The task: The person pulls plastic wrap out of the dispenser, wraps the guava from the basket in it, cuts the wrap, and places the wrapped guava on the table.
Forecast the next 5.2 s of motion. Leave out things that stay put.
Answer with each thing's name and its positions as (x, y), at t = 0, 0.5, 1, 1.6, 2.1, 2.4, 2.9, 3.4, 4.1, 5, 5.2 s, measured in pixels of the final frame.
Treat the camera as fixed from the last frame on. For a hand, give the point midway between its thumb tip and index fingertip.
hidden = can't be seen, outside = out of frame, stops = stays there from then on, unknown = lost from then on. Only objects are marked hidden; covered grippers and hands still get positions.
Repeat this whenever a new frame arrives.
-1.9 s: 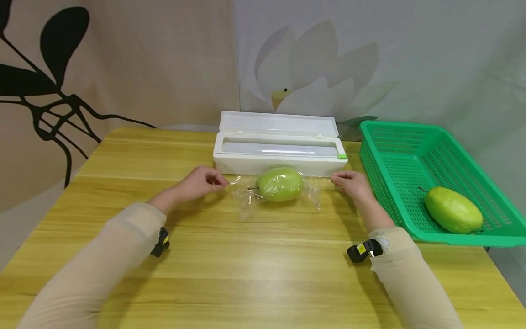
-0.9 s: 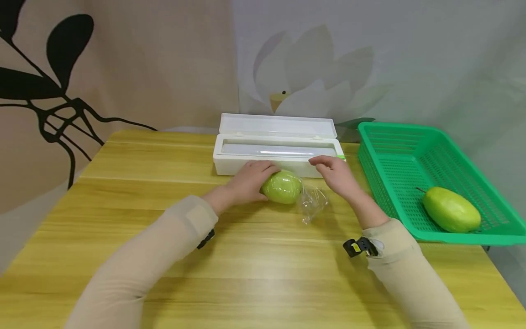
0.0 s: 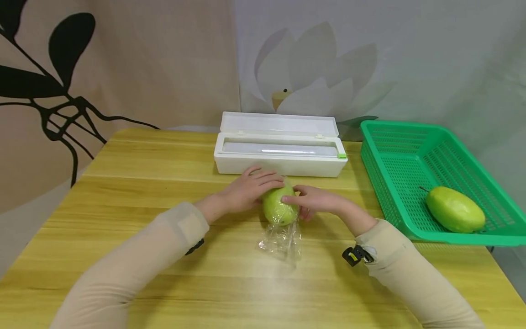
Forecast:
green guava: (280, 204) (274, 206) (264, 208) (273, 208) (275, 209) (276, 210) (277, 210) (277, 210) (276, 194) stops
clear plastic wrap sheet: (280, 216) (275, 218) (262, 222) (274, 222) (275, 222) (277, 224) (278, 223) (278, 223) (278, 206) stops
left hand: (271, 195) (246, 180) (256, 181) (264, 180) (266, 179) (267, 185) (266, 185) (265, 197) (263, 190) (266, 216) (268, 216)
right hand: (282, 195) (280, 186) (269, 177) (273, 178) (273, 181) (277, 182) (274, 189) (275, 197) (276, 182) (293, 212) (289, 209)

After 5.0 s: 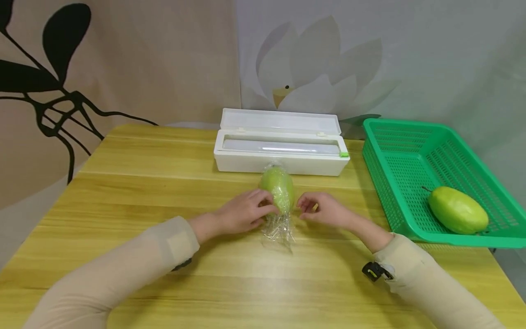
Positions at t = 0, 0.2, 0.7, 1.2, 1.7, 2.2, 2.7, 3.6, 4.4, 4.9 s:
clear plastic wrap sheet: (279, 206) (278, 206) (278, 205) (281, 202) (279, 198) (278, 194) (278, 192) (279, 192) (278, 192) (277, 197)
left hand: (267, 215) (268, 215) (269, 213) (272, 217) (272, 210) (272, 215) (271, 206) (269, 184) (272, 186) (272, 191)
right hand: (294, 211) (289, 208) (282, 201) (279, 196) (279, 201) (277, 198) (277, 197) (280, 185) (278, 184) (281, 188)

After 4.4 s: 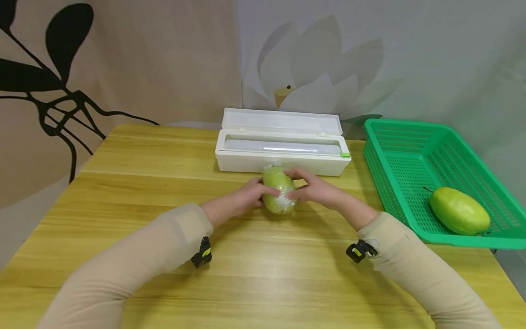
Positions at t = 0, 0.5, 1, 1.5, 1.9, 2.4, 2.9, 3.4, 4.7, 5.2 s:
green guava: (279, 191) (278, 197) (275, 194) (282, 199) (283, 199) (262, 177) (216, 147) (186, 139) (184, 160) (182, 157)
clear plastic wrap sheet: (279, 192) (279, 197) (276, 194) (282, 200) (284, 199) (262, 177) (216, 147) (186, 139) (184, 160) (182, 157)
left hand: (273, 186) (273, 190) (270, 184) (267, 189) (269, 194) (244, 170) (200, 142) (173, 132) (165, 144) (178, 126)
right hand: (280, 184) (282, 188) (284, 191) (285, 191) (290, 195) (270, 175) (227, 148) (197, 139) (198, 159) (256, 149)

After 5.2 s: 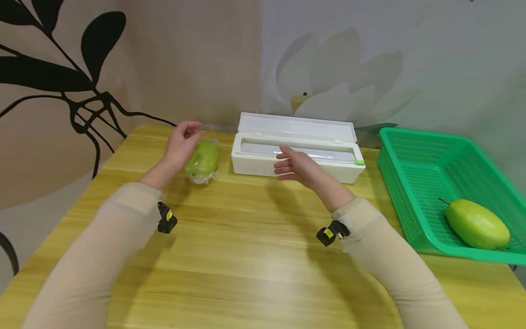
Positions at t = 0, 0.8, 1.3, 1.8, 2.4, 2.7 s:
left hand: (198, 128) (245, 146) (243, 155) (245, 153) (245, 147) (243, 144)
right hand: (273, 153) (344, 149) (346, 161) (346, 161) (349, 154) (348, 146)

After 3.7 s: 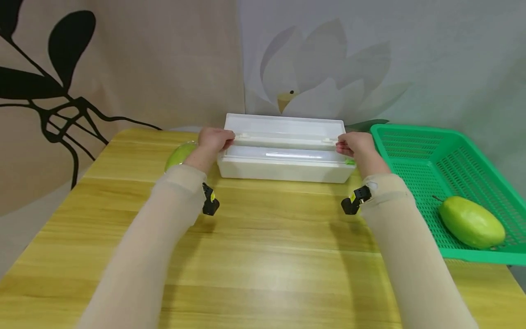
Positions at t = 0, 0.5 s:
left hand: (229, 135) (223, 124)
right hand: (334, 139) (343, 129)

